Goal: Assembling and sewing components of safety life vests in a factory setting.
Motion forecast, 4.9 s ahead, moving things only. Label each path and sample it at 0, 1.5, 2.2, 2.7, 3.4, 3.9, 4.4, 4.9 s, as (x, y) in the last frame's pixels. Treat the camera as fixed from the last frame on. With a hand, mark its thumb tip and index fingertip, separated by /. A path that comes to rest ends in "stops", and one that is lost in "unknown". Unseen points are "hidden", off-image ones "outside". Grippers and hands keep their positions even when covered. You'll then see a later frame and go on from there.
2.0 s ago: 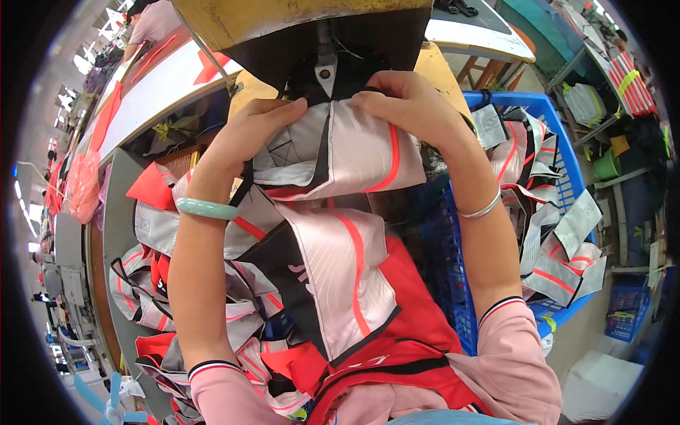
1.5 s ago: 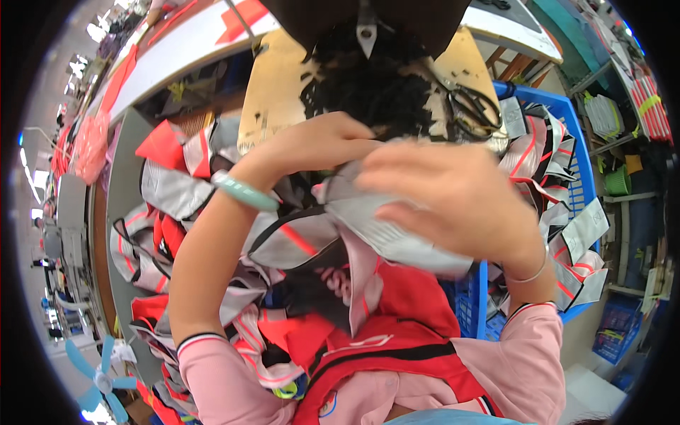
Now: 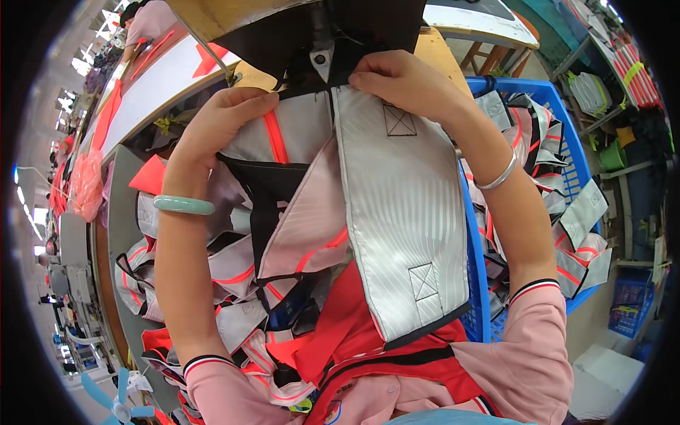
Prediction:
grey and black vest panel with orange stripes: (388, 212) (371, 254) (428, 267) (410, 221) (535, 258) (526, 181) stops
grey, red and black striped vest panel: (274, 143) (253, 309) (293, 274) (287, 206) (287, 238) (298, 219) (297, 199) (294, 193)
left hand: (272, 98)/(279, 105) (340, 324)/(330, 298) (323, 207)/(324, 201) (291, 97)/(298, 97) (297, 150)/(303, 144) (318, 123)/(323, 122) (307, 99)/(314, 96) (302, 85)/(309, 82)
right hand: (354, 82)/(357, 85) (387, 283)/(388, 275) (406, 182)/(408, 173) (351, 92)/(355, 100) (633, 151)/(628, 130) (565, 62)/(560, 51) (339, 92)/(340, 95) (339, 75)/(334, 81)

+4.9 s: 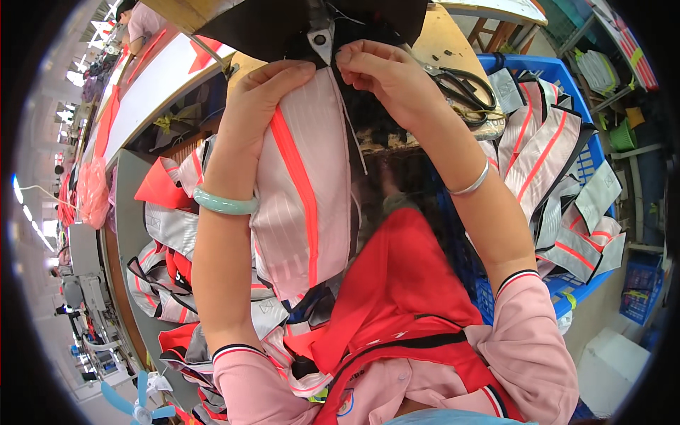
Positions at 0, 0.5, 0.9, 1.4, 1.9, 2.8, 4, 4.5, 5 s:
grey, red and black striped vest panel: (303, 186) (315, 227) (346, 267) (395, 242) (399, 194) (408, 213) hidden hidden (434, 302)
grey and red vest panel with orange stripes: hidden hidden hidden (330, 266) (301, 197) (318, 184) (353, 168) (360, 247) (330, 325)
left hand: (303, 70)/(311, 67) (345, 130)/(335, 127) (407, 175)/(401, 178) (343, 226)/(336, 221) (322, 128)/(319, 130) (312, 104)/(314, 101) (310, 74)/(314, 76) (353, 219)/(354, 202) (323, 305)/(304, 281)
right hand: (343, 57)/(338, 63) (351, 183)/(343, 168) (364, 234)/(361, 221) (393, 210)/(395, 190) (373, 116)/(378, 114) (391, 137)/(382, 140) (371, 51)/(371, 63) (368, 230)/(369, 220) (429, 239)/(428, 230)

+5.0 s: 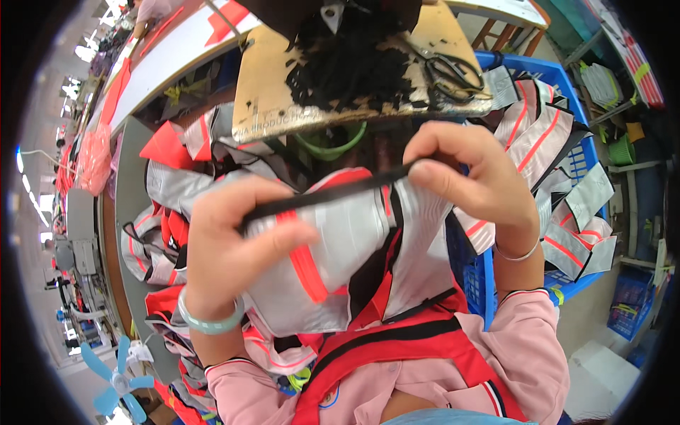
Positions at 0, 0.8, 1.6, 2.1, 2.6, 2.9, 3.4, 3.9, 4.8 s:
grey, red and black striped vest panel: (416, 244) (397, 144) (409, 150) (422, 203) (387, 153) (377, 143) (410, 209) (430, 187) (432, 201)
grey and red vest panel with orange stripes: (313, 250) (285, 138) (313, 204) (344, 206) (302, 126) (290, 110) (324, 163) (332, 227) (360, 239)
left hand: (309, 226)/(293, 205) (282, 51)/(287, 64) (380, 127)/(373, 142) (337, 176)/(337, 160) (314, 81)/(310, 75) (302, 63)/(302, 63) (328, 106)/(314, 114) (355, 204)/(358, 182) (410, 230)/(422, 180)
right hand: (411, 174)/(411, 169) (357, 40)/(361, 46) (348, 193)/(337, 173) (379, 154)/(383, 138) (369, 60)/(377, 58) (355, 41)/(361, 42) (349, 141)/(345, 131) (386, 176)/(391, 162) (428, 197)/(433, 189)

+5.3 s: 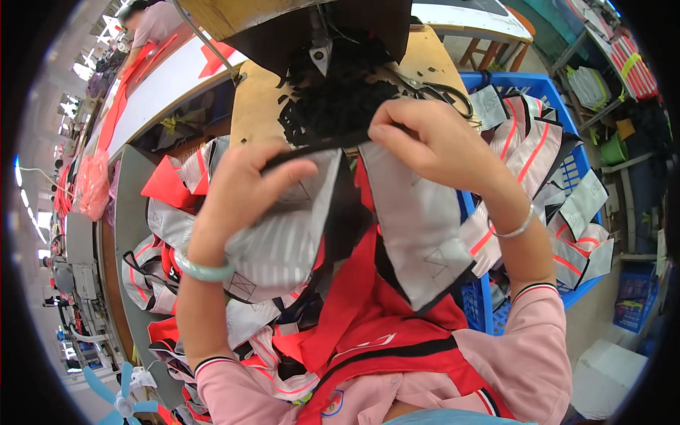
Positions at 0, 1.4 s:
grey, red and black striped vest panel: (414, 228) (486, 236)
grey and red vest panel with orange stripes: (282, 234) (285, 212)
left hand: (312, 169)/(290, 168) (267, 142)/(267, 141)
right hand: (383, 136)/(388, 135) (539, 190)/(527, 187)

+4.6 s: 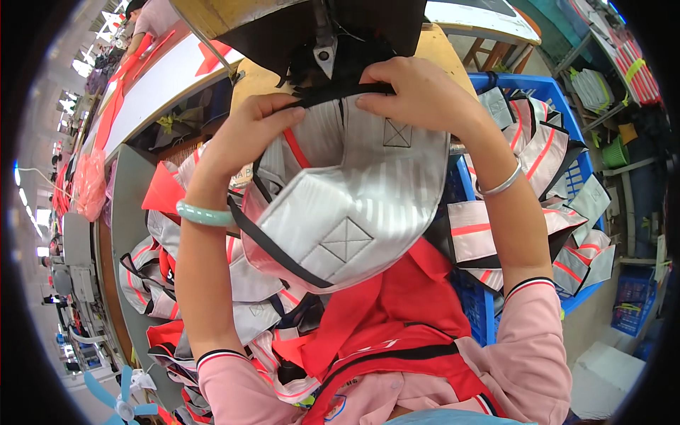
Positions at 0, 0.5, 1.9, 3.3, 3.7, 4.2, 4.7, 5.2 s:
grey and red vest panel with orange stripes: (356, 207) (343, 186) (356, 189) (408, 256) (385, 239) (371, 180) (362, 165) (365, 249)
grey vest panel with black binding: (303, 143) (280, 112) (296, 168) (255, 275) stops
left hand: (299, 114)/(299, 113) (274, 93)/(278, 90) (293, 135)/(300, 129) (363, 260)/(362, 229) (322, 197)/(325, 182) (309, 108)/(303, 107) (304, 86)/(296, 82) (357, 180)/(349, 177)
right hand: (367, 101)/(371, 88) (371, 77)/(379, 63) (362, 105)/(369, 105) (386, 228)/(394, 214) (414, 164)/(416, 163) (391, 83)/(397, 88) (382, 56)/(393, 62) (361, 245)/(344, 224)

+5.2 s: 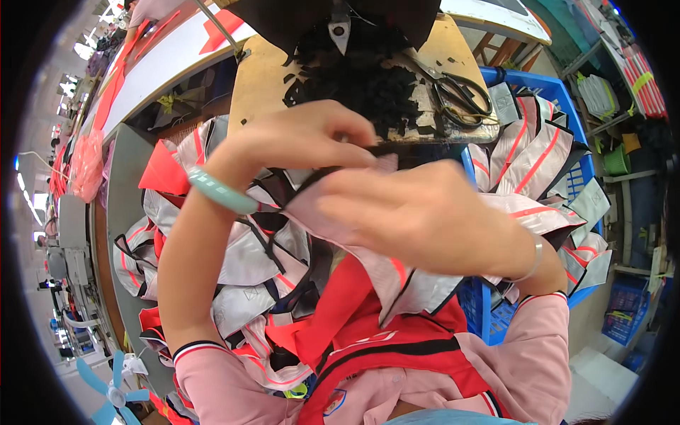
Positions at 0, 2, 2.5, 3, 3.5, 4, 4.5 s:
grey and red vest panel with orange stripes: (367, 234) hidden (536, 276) (513, 266) (516, 213) stops
grey vest panel with black binding: (263, 260) (263, 260) (263, 260) (263, 260) (263, 260) (263, 260) (252, 272)
left hand: (368, 159)/(359, 156) (312, 254)/(316, 248) (350, 276)/(349, 267) (344, 287)/(342, 281) (303, 294)/(302, 293) (301, 276)/(281, 262) (256, 314)/(244, 292)

